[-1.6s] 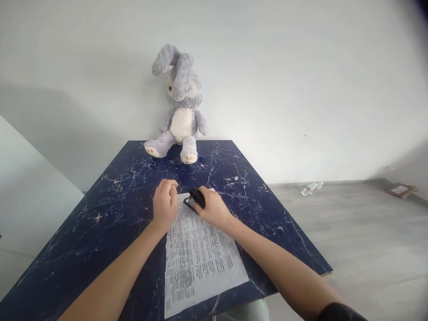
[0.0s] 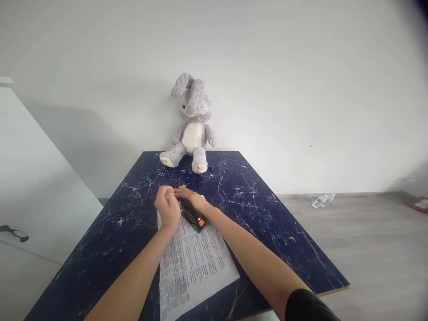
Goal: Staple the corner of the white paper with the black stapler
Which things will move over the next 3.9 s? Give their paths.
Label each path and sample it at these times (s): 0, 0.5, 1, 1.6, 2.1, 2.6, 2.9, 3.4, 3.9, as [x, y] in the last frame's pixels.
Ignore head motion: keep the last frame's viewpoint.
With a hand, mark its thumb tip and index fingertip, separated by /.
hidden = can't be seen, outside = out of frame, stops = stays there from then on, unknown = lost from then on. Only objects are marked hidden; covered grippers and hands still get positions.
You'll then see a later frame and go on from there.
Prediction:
white printed paper: [192, 250] [222, 240] [226, 235] stops
black stapler: [191, 215] [191, 215] [225, 208] [226, 207] [226, 208] [219, 202] stops
left hand: [168, 190]/[174, 193] [196, 200]/[202, 202] [205, 209]/[209, 204] [201, 200]/[206, 197] [200, 196]/[205, 194] [198, 192]/[200, 189] [204, 196]/[207, 194] [206, 199]/[197, 193] [214, 212]/[211, 207]
right hand: [182, 201]/[172, 197] [214, 200]/[206, 199] [225, 210]/[226, 206] [237, 212]/[223, 202] [231, 213]/[220, 199] [221, 207]/[208, 204] [221, 205]/[207, 203] [221, 209]/[215, 196] [223, 210]/[213, 210]

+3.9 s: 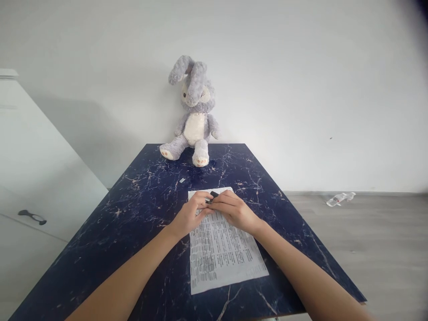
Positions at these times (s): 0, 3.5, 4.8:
left hand: [210, 209]/[207, 203] [183, 192]/[186, 193] [192, 189]/[199, 186]
right hand: [219, 207]/[208, 207] [188, 218]/[189, 233] unknown

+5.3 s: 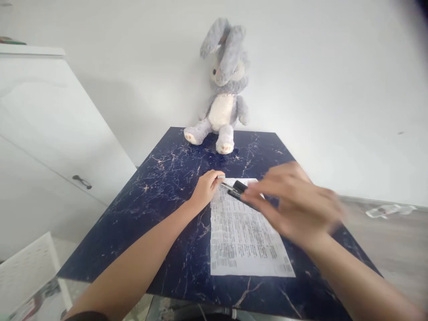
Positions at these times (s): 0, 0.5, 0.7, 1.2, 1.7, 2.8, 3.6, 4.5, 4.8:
left hand: [223, 179]/[227, 176] [229, 185]/[232, 186] [229, 186]/[232, 188] [224, 178]/[232, 178] [228, 181]/[231, 180] [227, 187]/[231, 188] [226, 183]/[231, 185] [228, 184]/[231, 187] [230, 187]/[232, 188]
right hand: [250, 189]/[249, 185] [242, 198]/[242, 193] stops

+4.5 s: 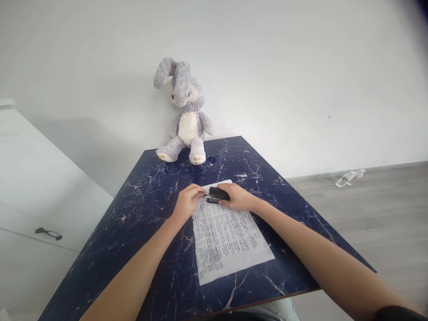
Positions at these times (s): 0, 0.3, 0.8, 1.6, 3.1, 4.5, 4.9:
black stapler: [219, 194] [219, 195] [219, 194] [219, 195] [218, 194] [216, 207] [236, 179]
left hand: [203, 192]/[206, 194] [205, 194]/[207, 194] [205, 195]/[207, 194] [195, 185]/[197, 182] [205, 196]/[209, 198] [210, 205]/[207, 194] [213, 204]/[216, 195]
right hand: [221, 202]/[221, 197] [221, 202]/[221, 197] [221, 202]/[221, 197] [221, 202]/[221, 197] [221, 202]/[220, 197] [214, 213]/[212, 207] [235, 182]/[236, 179]

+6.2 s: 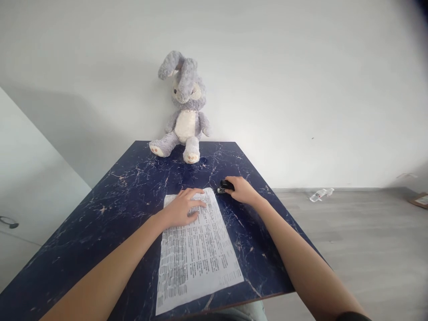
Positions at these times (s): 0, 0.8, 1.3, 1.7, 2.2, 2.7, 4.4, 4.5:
white printed paper: [196, 243] [196, 250] [196, 250] [196, 250] [196, 250] [196, 250] hidden [171, 243]
black stapler: [227, 186] [223, 192] [221, 195] [221, 194] [220, 194] [204, 196] hidden [192, 208]
left hand: [197, 213]/[207, 209] [200, 217]/[214, 207] [203, 219]/[216, 210] [203, 221]/[217, 211] [203, 221]/[217, 211] [189, 189]/[192, 196] [180, 193]/[183, 201] [179, 193]/[182, 200]
right hand: [227, 190]/[226, 187] [218, 197]/[221, 195] [212, 189]/[216, 194] [213, 188]/[216, 194] [213, 197]/[216, 194] [205, 199]/[208, 195] unknown

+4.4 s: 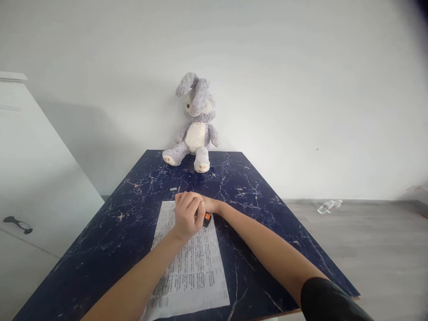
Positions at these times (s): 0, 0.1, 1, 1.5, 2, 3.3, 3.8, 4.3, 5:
white printed paper: hidden [190, 252] [231, 243] stops
black stapler: hidden [208, 217] [230, 207] [231, 207] [225, 202] [226, 197] [228, 205] stops
strip of staples: hidden hidden hidden hidden hidden hidden hidden [228, 193] [242, 190]
left hand: [201, 202]/[203, 209] [200, 201]/[202, 208] [212, 213]/[213, 204] [200, 193]/[203, 190] [201, 192]/[204, 189] [207, 194]/[204, 195] [218, 205]/[214, 198] [202, 194]/[202, 194] [183, 192]/[185, 192]

